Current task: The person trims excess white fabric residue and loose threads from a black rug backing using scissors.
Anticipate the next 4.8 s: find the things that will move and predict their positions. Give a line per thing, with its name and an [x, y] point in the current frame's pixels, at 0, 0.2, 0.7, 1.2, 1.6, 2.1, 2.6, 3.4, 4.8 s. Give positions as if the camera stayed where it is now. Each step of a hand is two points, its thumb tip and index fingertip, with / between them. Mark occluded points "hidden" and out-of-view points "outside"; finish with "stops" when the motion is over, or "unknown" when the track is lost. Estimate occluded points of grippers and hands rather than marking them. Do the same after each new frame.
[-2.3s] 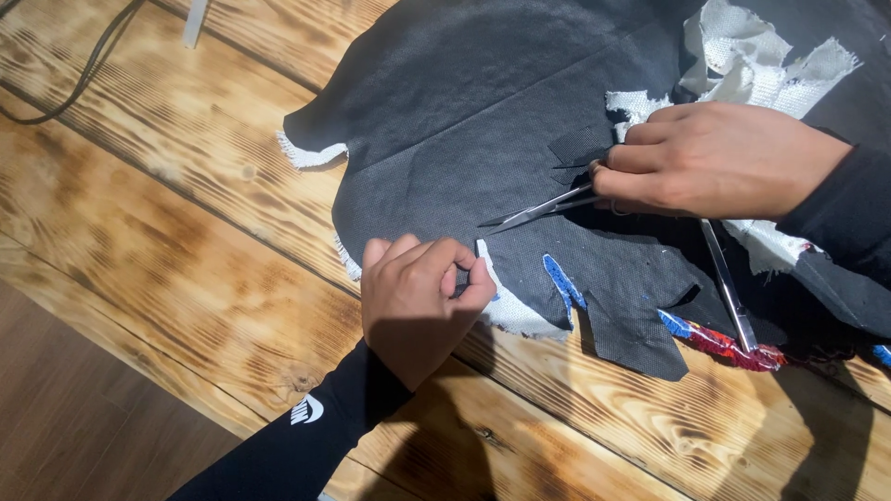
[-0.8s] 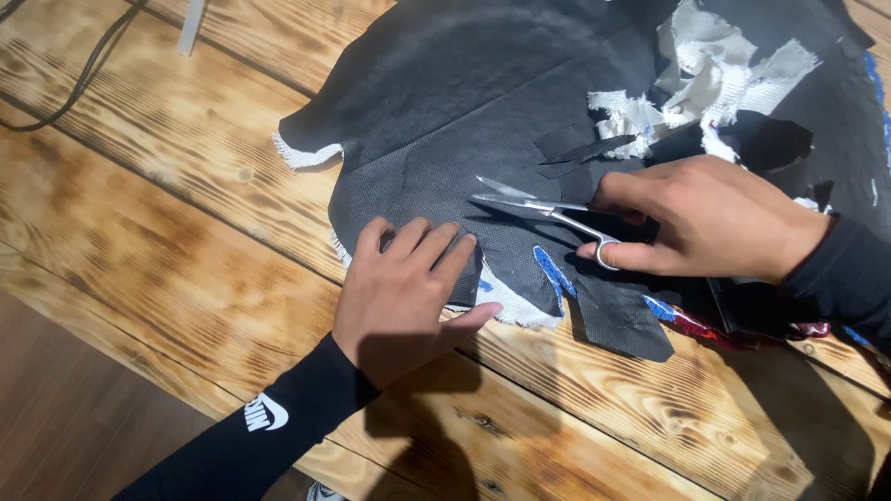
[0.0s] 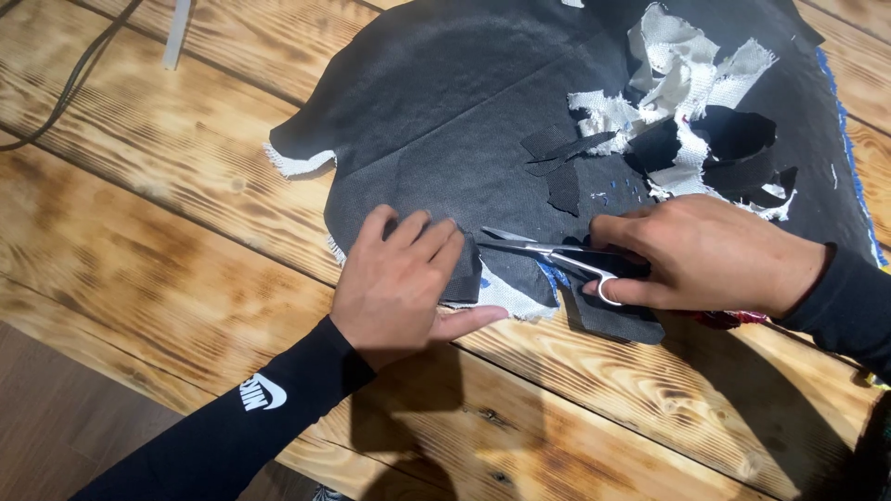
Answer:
small silver scissors: [548, 252] [551, 263] [577, 292] [594, 313] [603, 320] [610, 327] [617, 331] [624, 343] [557, 380]
left hand: [500, 313]/[447, 234] [496, 313]/[446, 232] [485, 328]/[449, 254] [485, 334]/[468, 258] [499, 349]/[483, 274] [519, 355]/[502, 274] [521, 358]/[503, 249] [480, 276]/[511, 245] [498, 253]/[498, 255]
right hand: [596, 295]/[595, 248] [594, 308]/[598, 263] [607, 343]/[621, 305] [628, 377]/[644, 357] [632, 386]/[647, 364] [645, 394]/[651, 377] [653, 399]/[661, 377] [640, 414]/[688, 396] [557, 437]/[612, 437]

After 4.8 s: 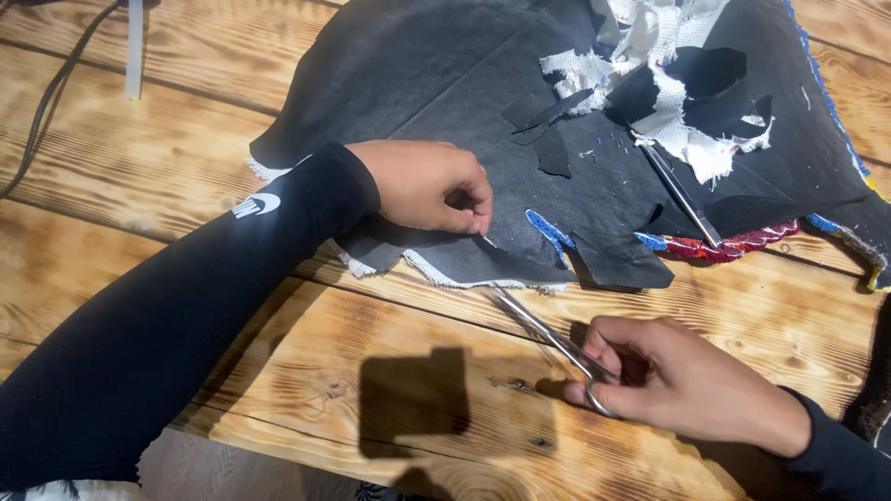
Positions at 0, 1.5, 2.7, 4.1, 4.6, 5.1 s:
small silver scissors: [554, 342] [561, 323] [553, 337] [557, 329] [551, 330] [559, 327]
left hand: [476, 231]/[477, 233] [482, 226]/[481, 229] [454, 280]/[472, 279] [516, 262]/[522, 254] [446, 285]/[461, 281] [434, 290]/[449, 281]
right hand: [563, 396]/[614, 385] [576, 378]/[607, 373] [575, 408]/[631, 397] [586, 385]/[618, 385] [572, 391]/[615, 384] [568, 385]/[613, 372]

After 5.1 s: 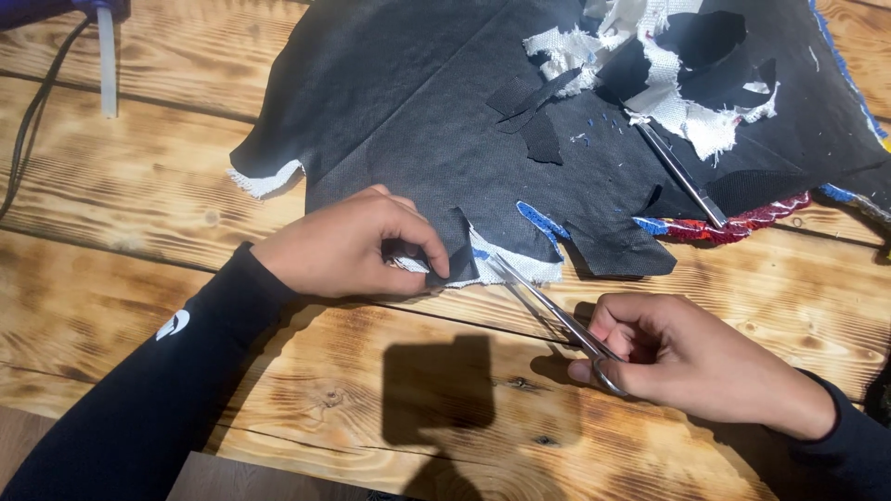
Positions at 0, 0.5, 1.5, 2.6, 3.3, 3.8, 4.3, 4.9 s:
small silver scissors: [560, 316] [565, 310] [540, 307] [536, 306] [532, 313] [552, 301] [557, 291] [554, 301]
left hand: [425, 286]/[440, 275] [471, 258]/[481, 249] [536, 245]/[537, 242] [538, 250]/[541, 247] [540, 252]/[544, 245] [541, 253]/[544, 243] [539, 252]/[545, 243] [508, 231]/[495, 224]
right hand: [572, 376]/[619, 360] [593, 368]/[638, 354] [559, 364]/[600, 359] [550, 357]/[593, 364] [543, 357]/[555, 382] [571, 349]/[599, 362] [589, 328]/[609, 334] [582, 360]/[625, 348]

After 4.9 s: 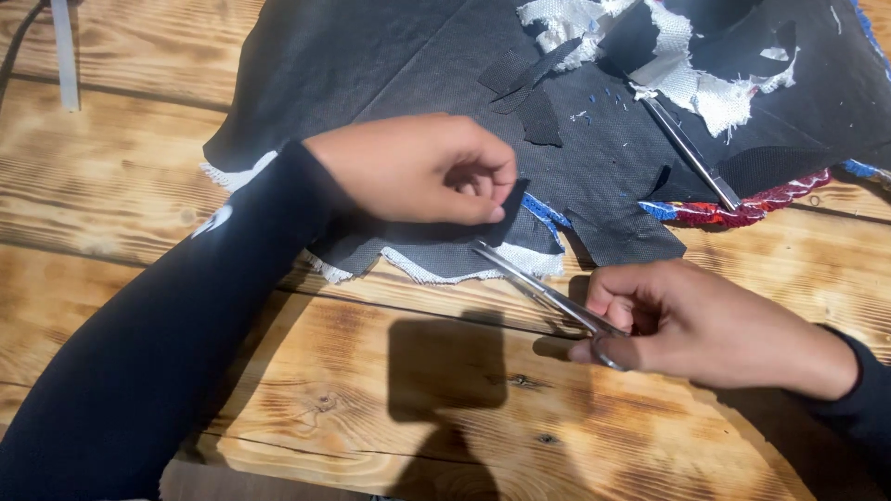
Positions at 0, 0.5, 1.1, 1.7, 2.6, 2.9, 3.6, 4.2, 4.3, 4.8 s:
left hand: [498, 224]/[484, 216] [423, 269]/[436, 259] [445, 289]/[455, 264] [439, 295]/[450, 281] [455, 301]/[464, 259] [456, 292]/[467, 253] [457, 285]/[455, 265] stops
right hand: [579, 357]/[625, 344] [564, 364]/[588, 337] [572, 361]/[584, 325] [566, 362]/[585, 337] [576, 375]/[603, 354] [568, 367]/[592, 337] [565, 352]/[577, 325] [569, 350]/[582, 328] [571, 345]/[589, 321] [594, 323]/[616, 319]

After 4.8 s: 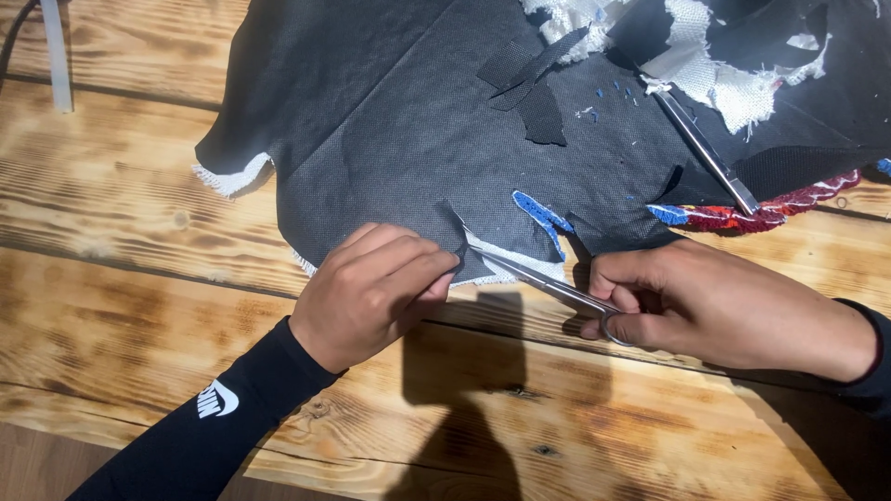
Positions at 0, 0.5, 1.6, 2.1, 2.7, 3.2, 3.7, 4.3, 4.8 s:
small silver scissors: [548, 284] [552, 290] [541, 287] [533, 287] [535, 285] [539, 280] [544, 265] stops
left hand: [453, 281]/[452, 259] [451, 276]/[450, 257] [455, 251]/[455, 233] [449, 241]/[453, 223] [453, 214]/[457, 207] [467, 216]/[468, 209] [470, 213]/[469, 208] [466, 206]/[466, 202] [472, 206]/[465, 203]
right hand: [606, 325]/[631, 321] [602, 345]/[634, 327] [569, 347]/[613, 325] [567, 349]/[612, 327] [564, 343]/[614, 322] [584, 330]/[632, 307] [611, 299]/[612, 301] [611, 305]/[636, 297] [587, 304]/[620, 293]

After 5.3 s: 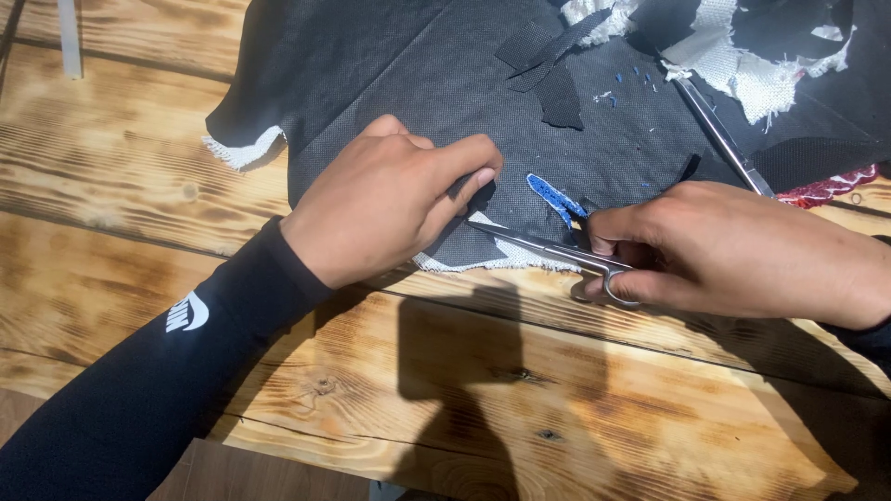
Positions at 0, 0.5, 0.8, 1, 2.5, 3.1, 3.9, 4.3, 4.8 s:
small silver scissors: [551, 249] [548, 250] [545, 250] [545, 250] [528, 269] [517, 262] [500, 265] [499, 269] [497, 273]
left hand: [487, 181]/[483, 181] [486, 181]/[484, 180] [480, 172]/[481, 174] [476, 169]/[477, 174] [473, 150]/[476, 156] [473, 146]/[476, 154] [466, 118]/[472, 126] [474, 102]/[481, 110] [471, 90]/[482, 99]
right hand: [615, 289]/[620, 268] [596, 300]/[624, 280] [595, 305]/[617, 278] [588, 305]/[616, 277] [558, 342]/[569, 302] [544, 326]/[567, 292] [531, 337]/[553, 307] [510, 336]/[540, 320] [510, 342]/[541, 332]

